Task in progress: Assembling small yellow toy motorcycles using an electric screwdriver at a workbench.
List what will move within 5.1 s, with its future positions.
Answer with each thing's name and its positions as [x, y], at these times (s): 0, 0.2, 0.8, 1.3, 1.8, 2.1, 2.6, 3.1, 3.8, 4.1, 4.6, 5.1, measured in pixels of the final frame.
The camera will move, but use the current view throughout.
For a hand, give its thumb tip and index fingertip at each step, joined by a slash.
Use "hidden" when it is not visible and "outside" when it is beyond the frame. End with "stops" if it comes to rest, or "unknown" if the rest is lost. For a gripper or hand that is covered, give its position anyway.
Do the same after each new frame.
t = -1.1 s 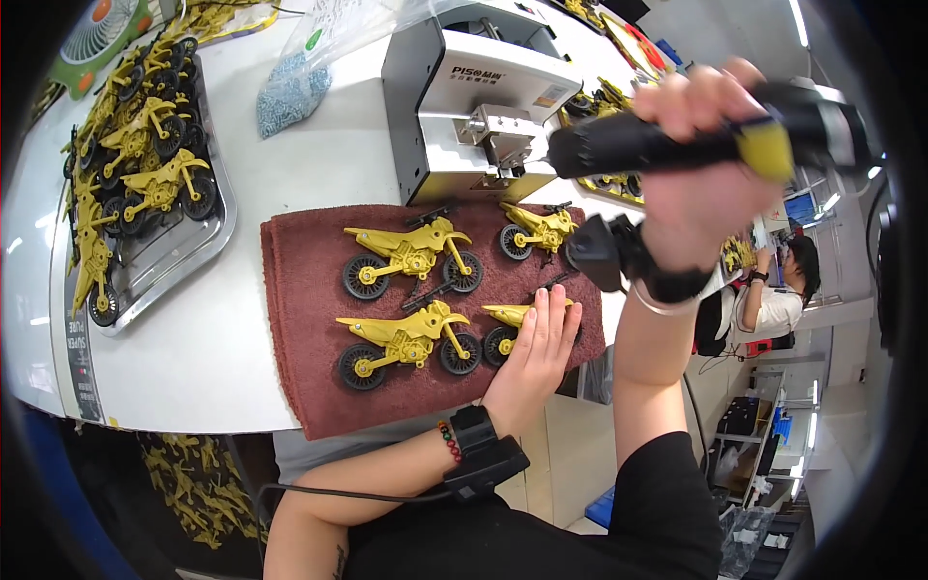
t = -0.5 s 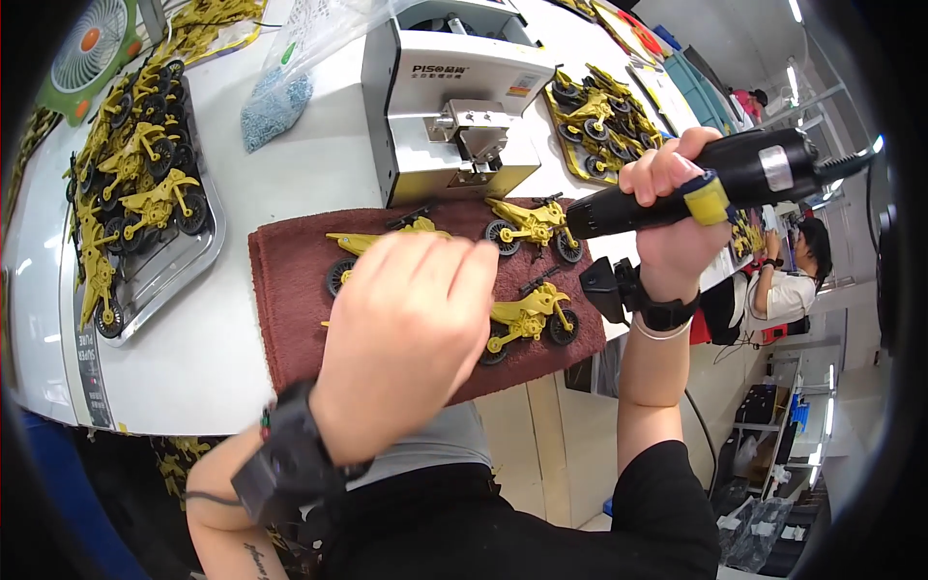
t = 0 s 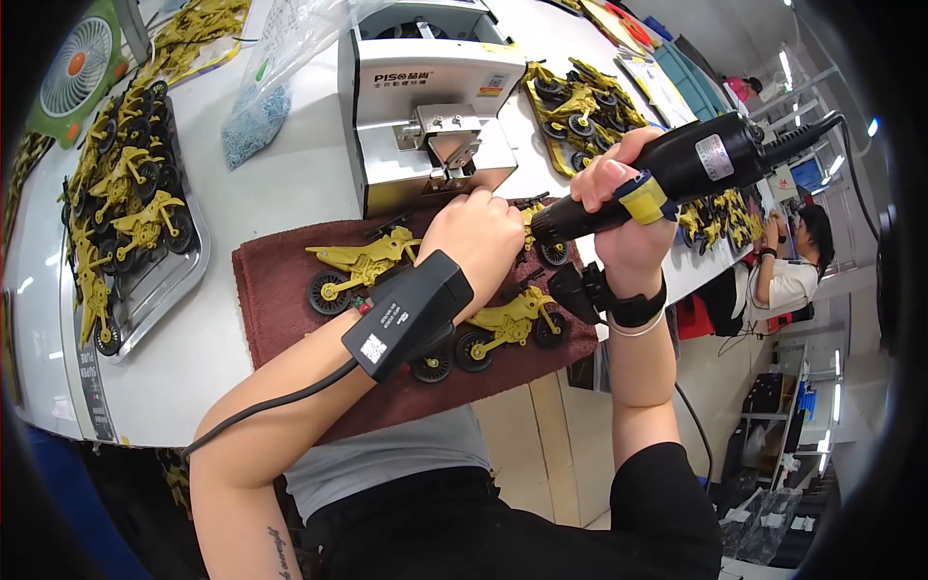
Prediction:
black electric screwdriver: [648, 178] [650, 184] [684, 108] [666, 120] [643, 153] [647, 156] [623, 142] [613, 63] [684, 203] [667, 200] [668, 189] [636, 66]
left hand: [503, 239]/[508, 218] [504, 236]/[504, 226] [480, 258]/[477, 234] [484, 258]/[484, 230] [481, 260]/[485, 232] [480, 260]/[485, 232] [480, 256]/[486, 231] [485, 260]/[473, 250] [484, 257]/[489, 230] [484, 258]/[489, 230] [481, 252]/[495, 225] [575, 310]/[537, 251]
right hand: [609, 166]/[628, 151] [594, 172]/[614, 157] [696, 63]/[675, 28] [622, 90]/[630, 68] [621, 131]/[628, 118] [614, 138]/[627, 123] [586, 129]/[598, 120] [579, 16]/[580, 11] [676, 184]/[683, 173] [652, 185]/[662, 172] [660, 175]/[665, 152] [634, 6]/[631, 1]

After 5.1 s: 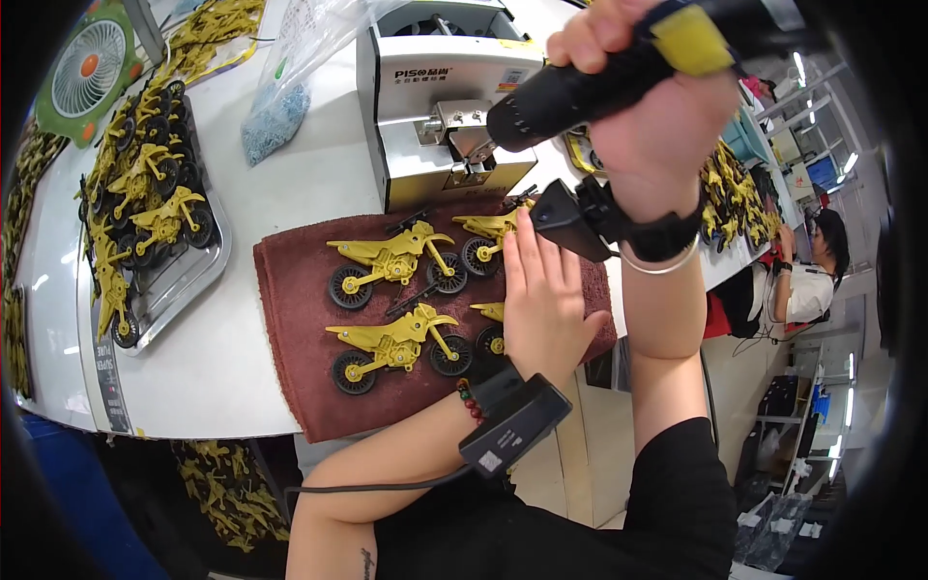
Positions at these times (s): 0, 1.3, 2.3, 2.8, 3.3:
black electric screwdriver: [652, 61] [610, 180] [599, 111] [577, 119] [743, 311]
left hand: [596, 307]/[559, 247] [593, 305]/[562, 272] [594, 320]/[573, 240] [595, 316]/[575, 239] [591, 349]/[572, 245]
right hand: [648, 2]/outside [539, 220]/[565, 175] [546, 106]/[573, 87] [512, 146]/[535, 116] [781, 323]/[802, 263]

